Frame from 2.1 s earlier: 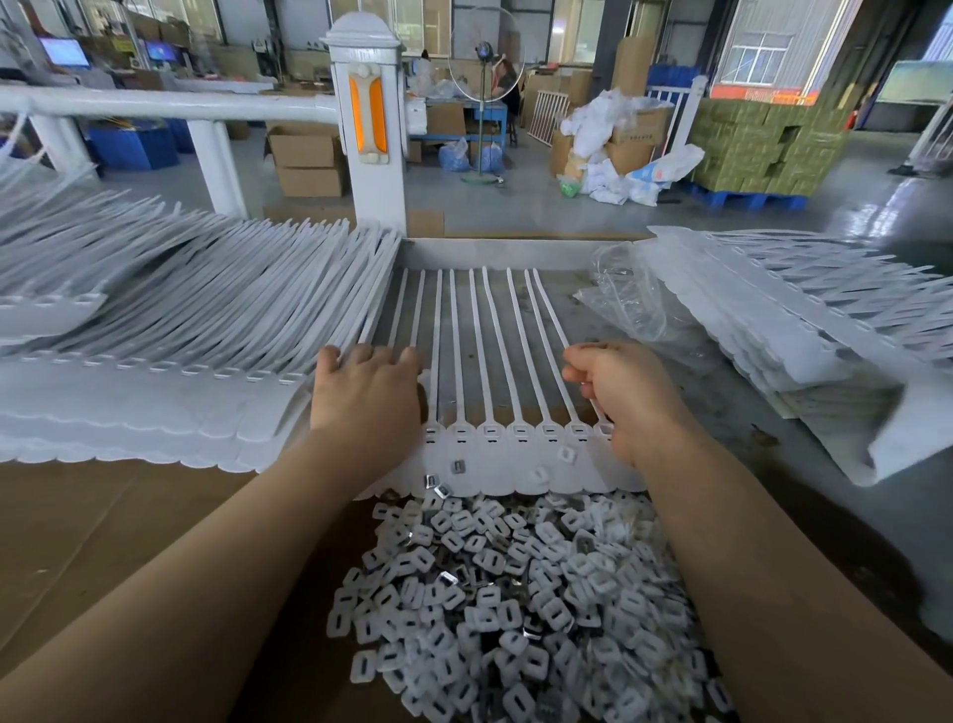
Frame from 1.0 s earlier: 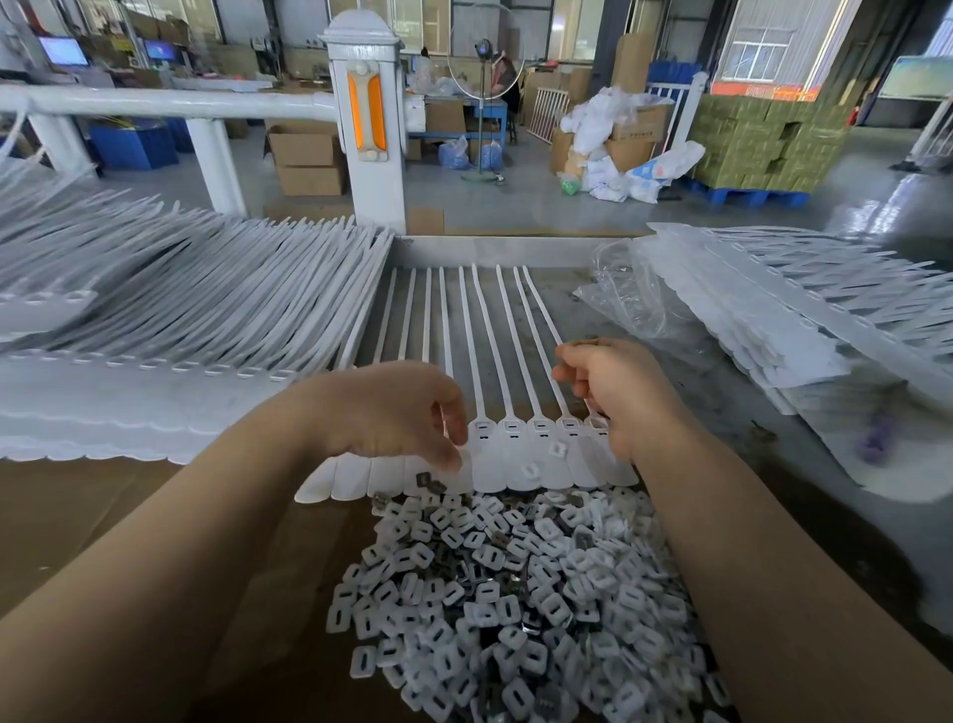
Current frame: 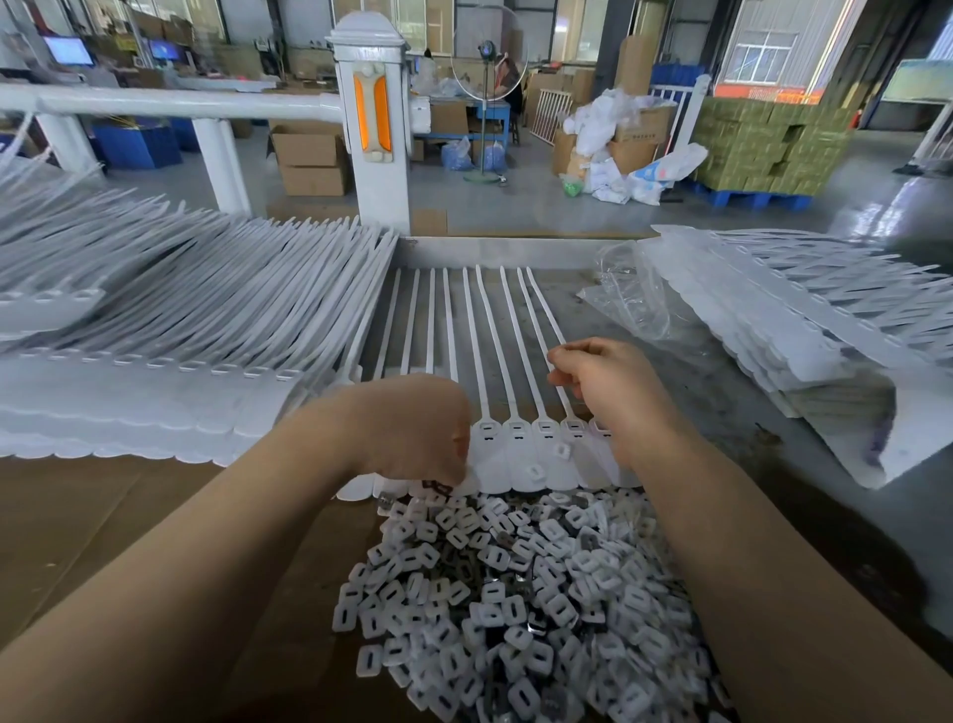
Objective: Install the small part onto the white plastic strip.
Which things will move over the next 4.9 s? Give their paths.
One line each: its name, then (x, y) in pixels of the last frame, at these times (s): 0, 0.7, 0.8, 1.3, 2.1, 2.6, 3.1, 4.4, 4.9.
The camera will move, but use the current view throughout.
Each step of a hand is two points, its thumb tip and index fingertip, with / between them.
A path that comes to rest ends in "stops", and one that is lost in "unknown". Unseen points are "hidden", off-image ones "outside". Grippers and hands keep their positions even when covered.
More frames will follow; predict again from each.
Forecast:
small metal insert: (442, 489) (446, 491) (446, 491) (455, 477) (496, 386) (510, 387) hidden hidden hidden
left hand: (466, 464)/(456, 472) (453, 494)/(460, 473) (452, 503)/(455, 484) (460, 468)/(462, 472) (495, 390)/(494, 381) (510, 384)/(498, 397) (583, 403)/(582, 410) (605, 405)/(610, 412) (550, 433)/(567, 430)
right hand: (557, 350)/(549, 356) (556, 350)/(547, 357) (553, 350)/(545, 359) (553, 349)/(544, 358) (497, 376)/(492, 381) (530, 358)/(524, 367) (604, 345)/(601, 354) (614, 348)/(610, 347) (600, 349)/(597, 353)

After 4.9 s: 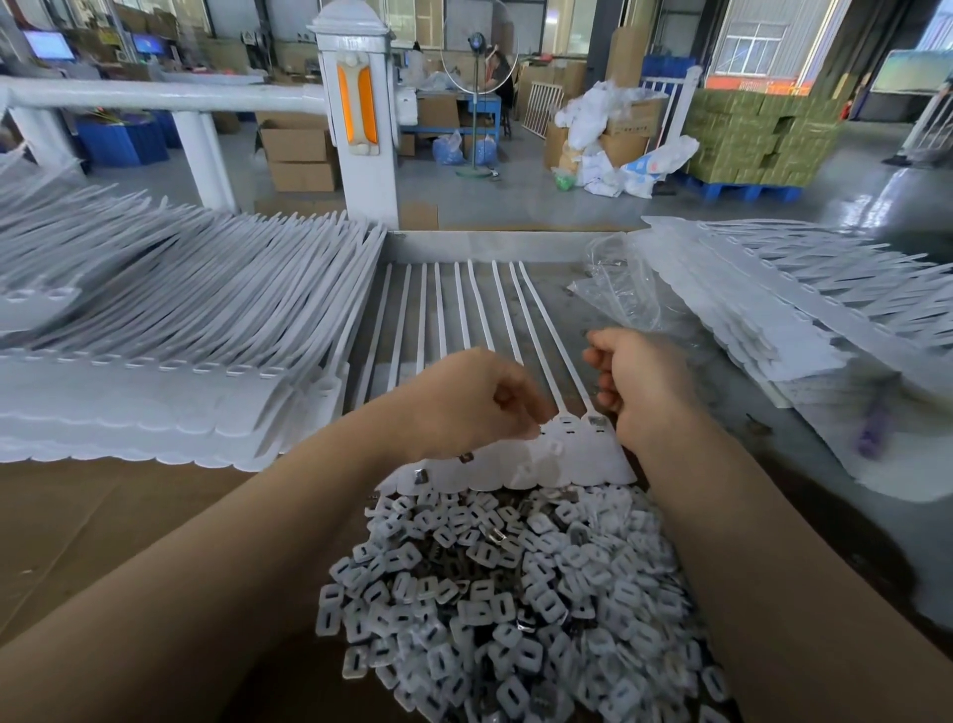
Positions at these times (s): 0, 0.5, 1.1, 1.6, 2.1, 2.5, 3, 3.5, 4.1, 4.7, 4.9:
small white plastic cap: hidden (548, 418) (577, 409) (601, 402) (603, 404) (588, 397) hidden hidden hidden (596, 418) (596, 418)
left hand: (539, 426)/(556, 422) (548, 409)/(553, 416) (614, 397)/(591, 419) (595, 384)/(594, 391) (596, 392)/(594, 398) (584, 379)/(576, 393) (586, 399)/(579, 408) (589, 404)/(574, 401) (602, 406)/(586, 409) (532, 467)/(542, 468) (551, 513)/(569, 523)
right hand: (589, 340)/(586, 344) (575, 344)/(576, 353) (600, 342)/(600, 343) (612, 344)/(608, 340) (608, 338)/(605, 339) (606, 339)/(604, 340) (604, 339)/(604, 345) (603, 340)/(602, 343) (601, 344)/(599, 349) (599, 343)/(595, 340) (600, 343)/(595, 341)

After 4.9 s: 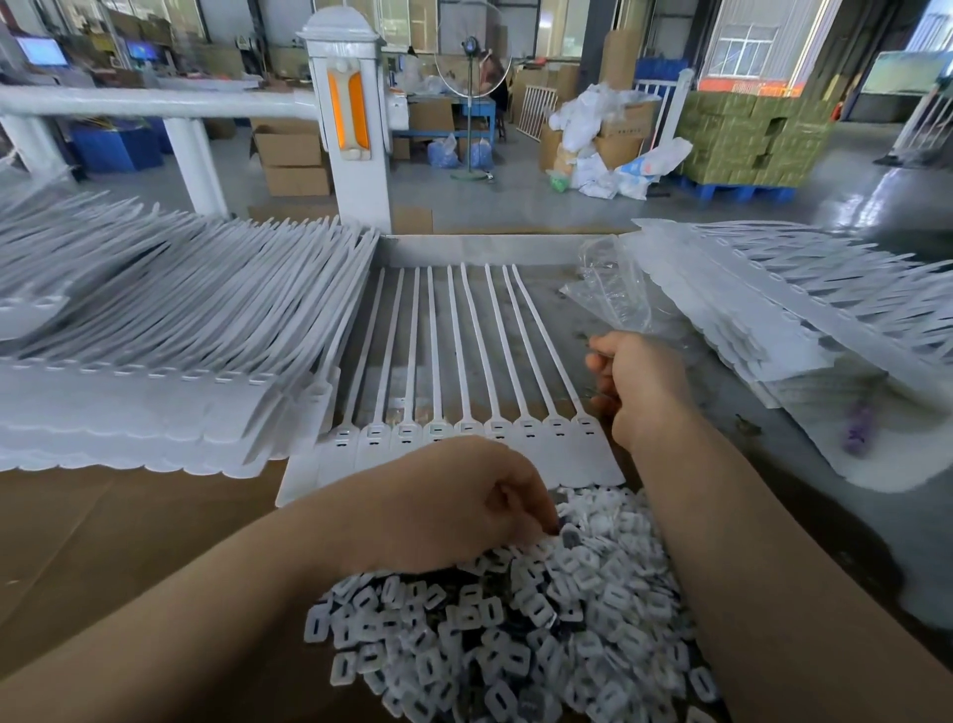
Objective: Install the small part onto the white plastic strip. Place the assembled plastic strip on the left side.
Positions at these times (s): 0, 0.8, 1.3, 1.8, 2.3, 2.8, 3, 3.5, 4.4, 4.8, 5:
white plastic seal strip: (456, 425) (456, 425) (456, 425) (456, 425) (456, 425) (454, 430) (456, 432) (466, 406) (488, 386) (480, 382) (477, 383)
left hand: (540, 517)/(559, 527) (436, 443)/(462, 438) (436, 483)/(464, 486) (424, 506)/(434, 474) (474, 490)/(439, 461) (436, 505)/(442, 416) (436, 513)/(443, 428) (463, 500)/(455, 403) (478, 475)/(474, 367) (471, 457)/(467, 366) (470, 446)/(465, 364)
right hand: (590, 345)/(585, 344) (586, 341)/(583, 343) (584, 341)/(583, 347) (584, 341)/(580, 347) (583, 344)/(579, 348) (565, 365)/(576, 380) (567, 368)/(577, 388) (594, 342)/(584, 338) (629, 318)/(629, 318) (606, 350)/(595, 329) (602, 360)/(593, 336)

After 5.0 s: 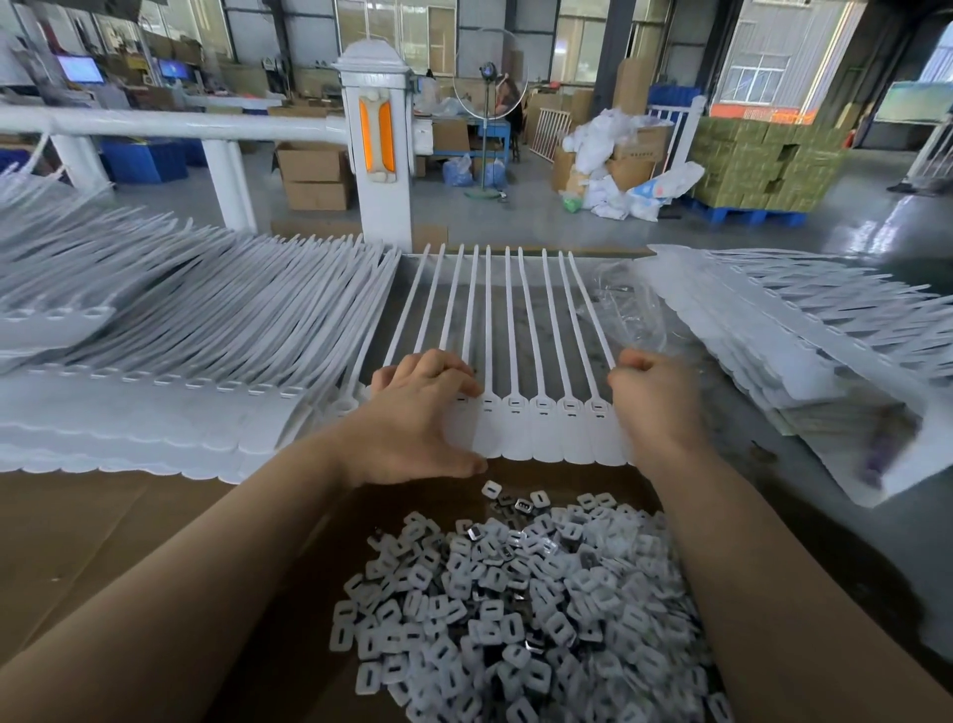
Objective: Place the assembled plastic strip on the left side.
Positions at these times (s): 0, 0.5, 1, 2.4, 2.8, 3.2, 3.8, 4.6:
white plastic seal strip: (499, 401) (496, 391) (496, 385) (490, 368) stops
white plastic seal strip: hidden hidden hidden (187, 379) (185, 372) (174, 379) (172, 381) (181, 294)
left hand: (491, 463)/(486, 382) (494, 442)/(495, 375) (480, 418)/(496, 403) (318, 361)/(291, 375) (327, 347)/(283, 328) (301, 349)/(270, 330) (314, 373)/(282, 381) (313, 258)/(280, 275)
right hand: (621, 382)/(613, 358) (578, 396)/(582, 359) (520, 424)/(509, 393) (527, 380)/(512, 376) stops

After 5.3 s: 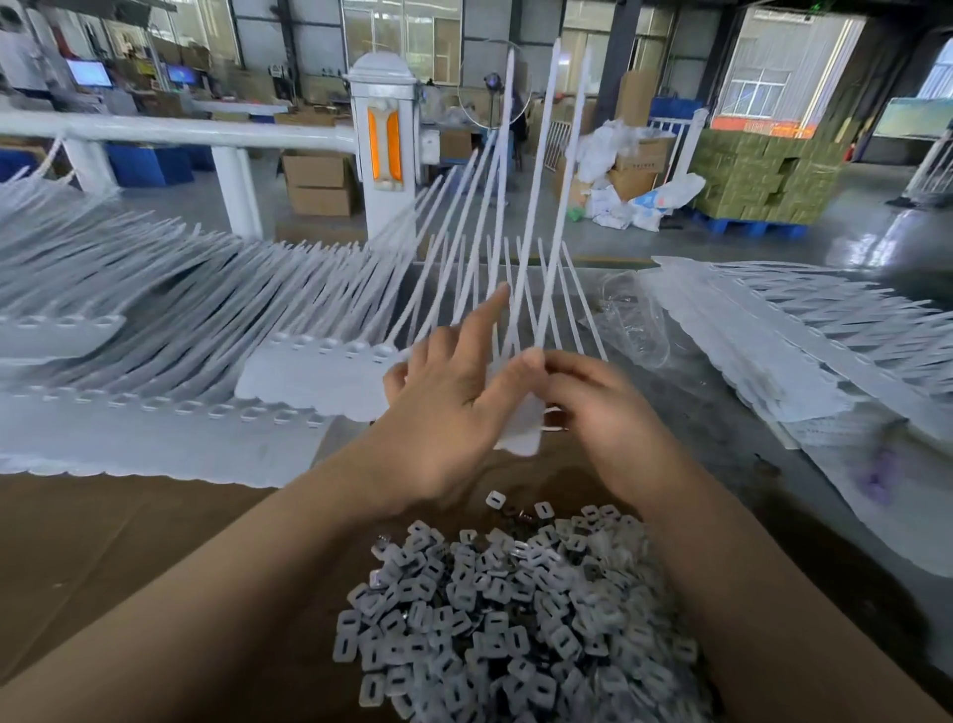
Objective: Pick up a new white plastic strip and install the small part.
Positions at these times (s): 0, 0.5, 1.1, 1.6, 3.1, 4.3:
white plastic seal strip: (395, 355) (481, 383) (523, 421) (530, 440) (539, 441) (539, 440)
small metal insert: hidden hidden hidden hidden (522, 533) (494, 426)
left hand: (540, 351)/(514, 275) (431, 431)/(469, 364) (465, 466)/(489, 429) (481, 487)/(484, 453) (518, 534)/(535, 524) (494, 437)/(484, 405)
right hand: (525, 371)/(506, 364) (637, 376)/(625, 391) (495, 471)/(486, 399) (506, 485)/(484, 438) (496, 442)/(495, 446) (496, 420)/(494, 425)

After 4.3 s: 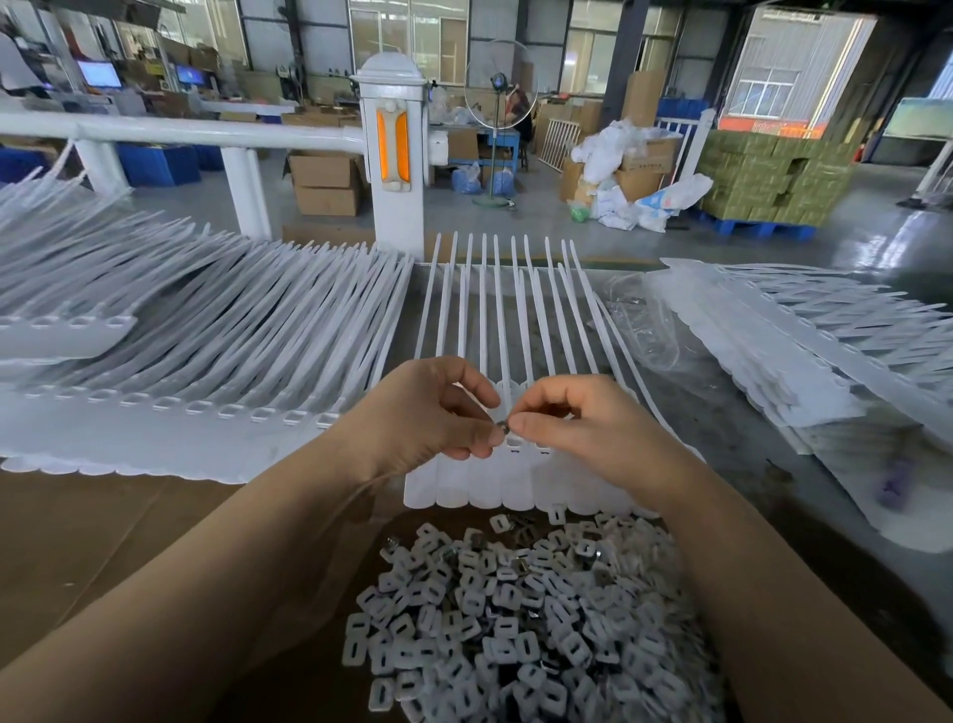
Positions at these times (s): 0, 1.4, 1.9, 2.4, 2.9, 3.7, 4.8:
small metal insert: (503, 428) (423, 440) stops
left hand: (503, 439)/(493, 408) (429, 410)/(421, 416) (431, 416)/(422, 425) (433, 417)/(422, 423) (426, 442)/(431, 439) (419, 430)/(427, 438) (417, 427)/(430, 431)
right hand: (505, 422)/(504, 427) (491, 447)/(477, 435) stops

